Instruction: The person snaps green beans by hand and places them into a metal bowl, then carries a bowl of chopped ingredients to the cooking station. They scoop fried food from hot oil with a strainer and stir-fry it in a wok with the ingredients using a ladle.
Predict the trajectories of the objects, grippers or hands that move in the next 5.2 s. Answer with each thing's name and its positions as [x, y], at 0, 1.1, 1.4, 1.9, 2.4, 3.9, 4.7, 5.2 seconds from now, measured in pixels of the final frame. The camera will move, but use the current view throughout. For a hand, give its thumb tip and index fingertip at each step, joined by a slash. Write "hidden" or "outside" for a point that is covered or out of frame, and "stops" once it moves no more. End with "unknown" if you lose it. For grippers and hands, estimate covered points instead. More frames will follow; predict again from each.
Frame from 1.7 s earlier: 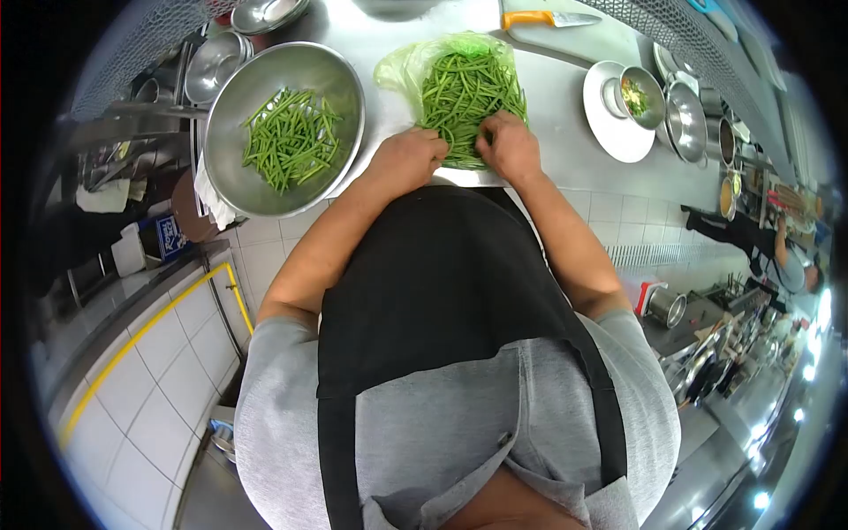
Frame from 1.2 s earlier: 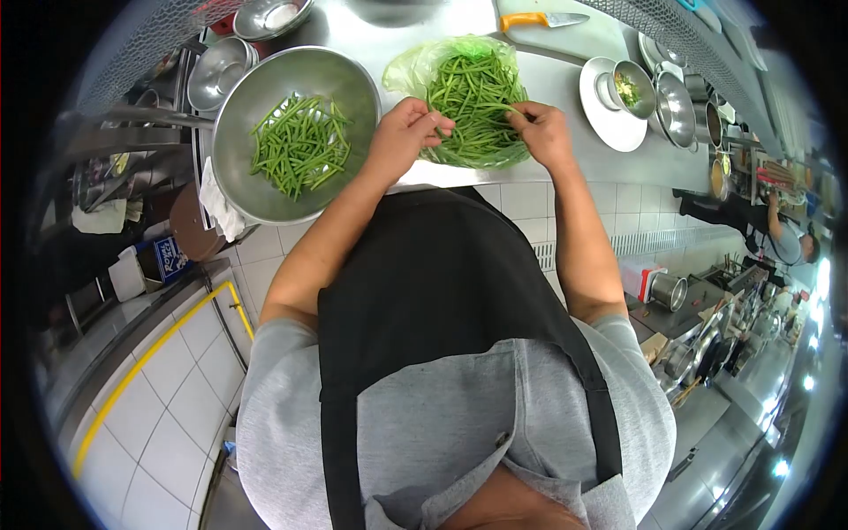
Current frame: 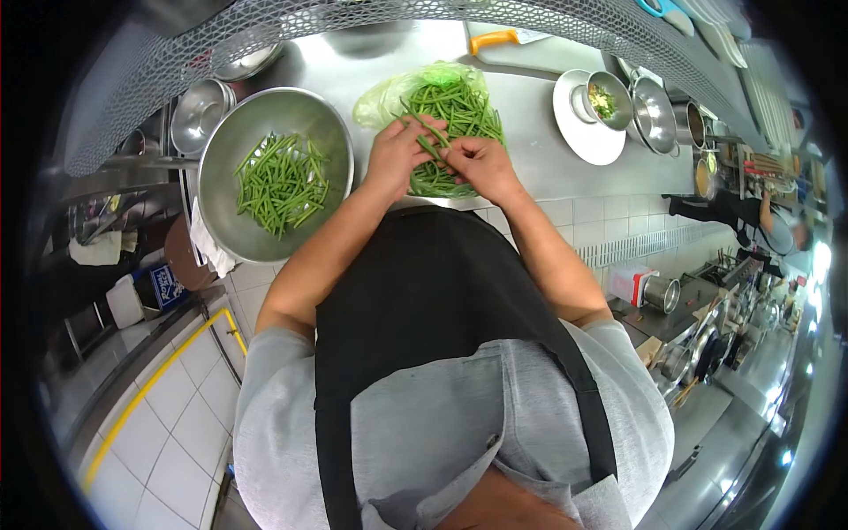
bunch of green beans: [427, 132] [430, 138] [428, 153] [418, 150] [422, 158] [427, 166] [418, 166] [404, 166]
left hand: [419, 120]/[430, 120] [426, 131]/[437, 124] [432, 142]/[447, 139] [422, 133]/[439, 138] [425, 153]/[434, 164] [435, 167]/[439, 177] [427, 171]/[410, 185] [411, 159]/[422, 153]
right hand: [444, 152]/[446, 163] [430, 152]/[435, 154] [429, 152]/[425, 161] [439, 155]/[438, 154] [450, 155]/[450, 153] [454, 148]/[454, 147] [434, 162]/[433, 160] [449, 152]/[449, 146]

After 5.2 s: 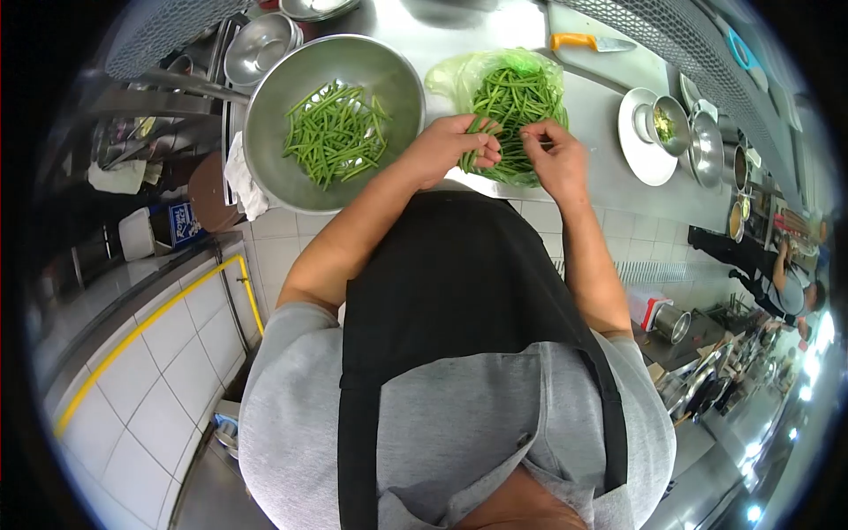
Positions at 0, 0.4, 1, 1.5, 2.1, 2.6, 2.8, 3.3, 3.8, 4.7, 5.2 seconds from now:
bunch of green beans: [477, 140] [469, 130] [463, 122] [475, 125] [470, 120] [471, 123] [463, 115] [465, 117] [349, 90] hidden hidden
left hand: [487, 135]/[497, 132] [476, 114]/[486, 113] [462, 107]/[471, 104] [479, 113]/[486, 111] [473, 103]/[479, 101] [480, 106]/[484, 100] [468, 100]/[472, 94] [475, 106]/[476, 100] [356, 81]/[360, 76] [504, 142]/[500, 129] [513, 125]/[512, 124]
right hand: [524, 137]/[525, 132] [493, 167]/[487, 162] [514, 153]/[512, 151] [500, 160]/[499, 159] [500, 157]/[496, 149] [494, 152]/[488, 151] [513, 143]/[509, 142] [485, 152]/[478, 149] [524, 139]/[523, 135] [549, 142]/[556, 143] [552, 117]/[559, 121]

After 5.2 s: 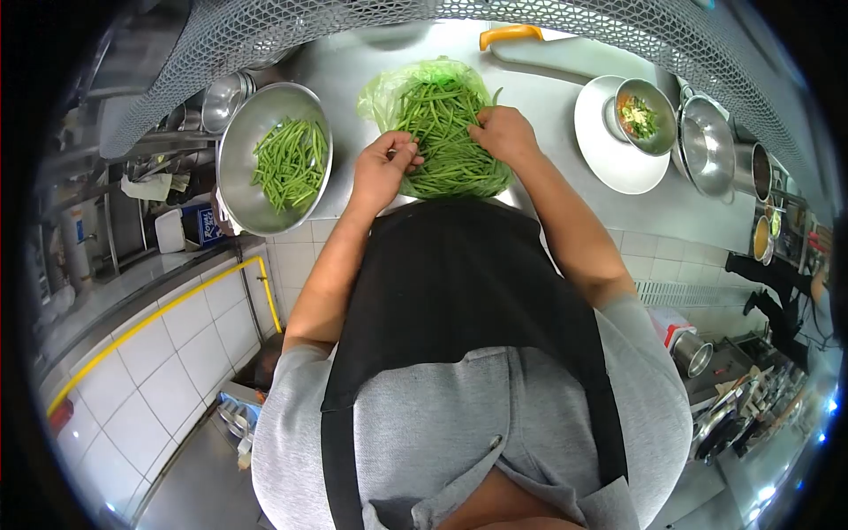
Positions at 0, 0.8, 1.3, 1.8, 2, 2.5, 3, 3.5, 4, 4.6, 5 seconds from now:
bunch of green beans: hidden [401, 130] [437, 159] [434, 157] [440, 160] [434, 144] [427, 145] [425, 145] [437, 160] [432, 158] [428, 155]
left hand: [411, 143]/[415, 142] [406, 134]/[418, 130] [438, 144]/[453, 149] [443, 147]/[454, 154] [450, 149]/[461, 157] [445, 149]/[450, 157] [439, 150]/[439, 158] [436, 150]/[435, 156] [448, 167]/[447, 172] [445, 163]/[443, 172] [442, 158]/[444, 169]
right hand: [474, 126]/[487, 128] [459, 120]/[467, 127] [452, 126]/[449, 111] [463, 113]/[458, 87] [444, 135]/[430, 130] [465, 144]/[461, 141] [480, 138]/[476, 140] [468, 157]/[467, 149] [468, 165]/[469, 162] [471, 146]/[464, 140] [482, 135]/[475, 133]

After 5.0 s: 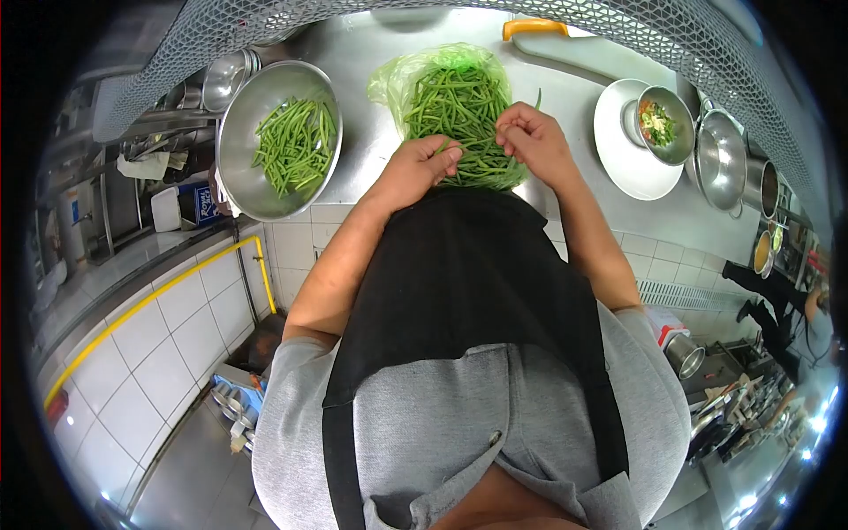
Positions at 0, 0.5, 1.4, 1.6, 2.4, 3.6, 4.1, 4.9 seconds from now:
bunch of green beans: [445, 147] [442, 147] [417, 129] [425, 132] [433, 131] [275, 126] hidden hidden
left hand: [460, 151]/[460, 162] [455, 145]/[464, 150] [417, 113]/[426, 110] [423, 114]/[429, 112] [426, 113]/[435, 110] [276, 122]/[278, 114] [426, 145]/[424, 128] [450, 130]/[445, 127]
right hand: [503, 130]/[496, 127] [488, 134]/[475, 126] [472, 153]/[466, 153] [459, 162]/[456, 164] [455, 163]/[451, 165] [455, 161]/[442, 149] [509, 127]/[504, 115] [475, 136]/[466, 122]

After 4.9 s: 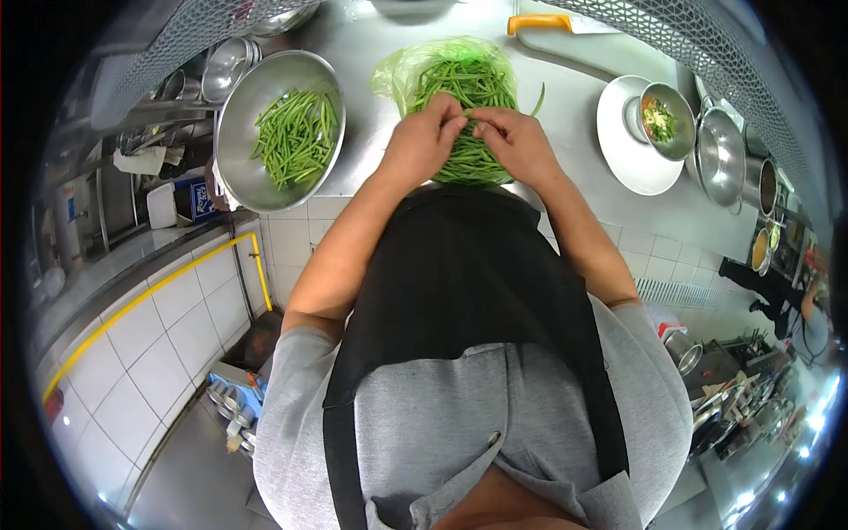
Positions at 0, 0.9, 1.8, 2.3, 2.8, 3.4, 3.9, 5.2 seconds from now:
bunch of green beans: [468, 115] [463, 126] [435, 111] [432, 113] [428, 105] [402, 97] [435, 109] hidden
left hand: [457, 120]/[452, 117] [460, 131]/[462, 127] [429, 100]/[431, 90] [418, 93]/[423, 89] [414, 93]/[418, 87] [394, 88]/[395, 82] [430, 101]/[431, 90] [450, 142]/[442, 140]
right hand: [481, 126]/[472, 113] [488, 113]/[485, 110] [481, 126]/[474, 123] [468, 140]/[463, 136] [474, 124]/[469, 127] [469, 125]/[463, 125] [454, 130]/[448, 131] [481, 136]/[476, 134]

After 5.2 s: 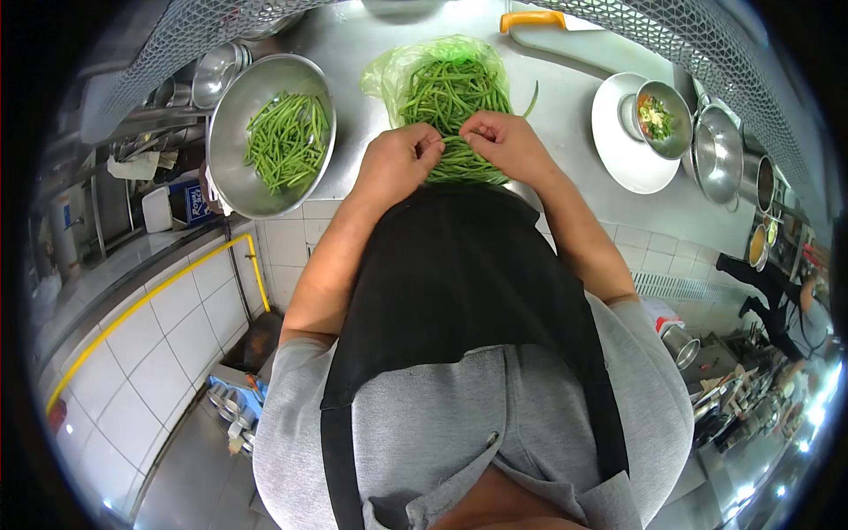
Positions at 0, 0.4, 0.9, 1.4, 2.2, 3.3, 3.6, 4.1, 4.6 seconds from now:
green bean: [450, 138] [432, 130] [416, 117] [299, 126] hidden hidden hidden hidden hidden
green bean: hidden hidden hidden hidden hidden [472, 126] [439, 119] [453, 151] [466, 156]
left hand: [441, 146]/[433, 143] [425, 134]/[420, 129] [409, 111]/[409, 109] [307, 118]/[303, 112] [469, 144]/[473, 129] [472, 115]/[475, 103] [443, 107]/[450, 101] [451, 124]/[453, 116] [473, 133]/[482, 132]
right hand: [473, 138]/[468, 136] [469, 140]/[469, 139] [456, 142]/[451, 142] [481, 133]/[476, 138] [532, 122]/[535, 123] [477, 138]/[479, 141] [520, 143]/[522, 144] [536, 195]/[541, 192] [521, 162]/[527, 165]

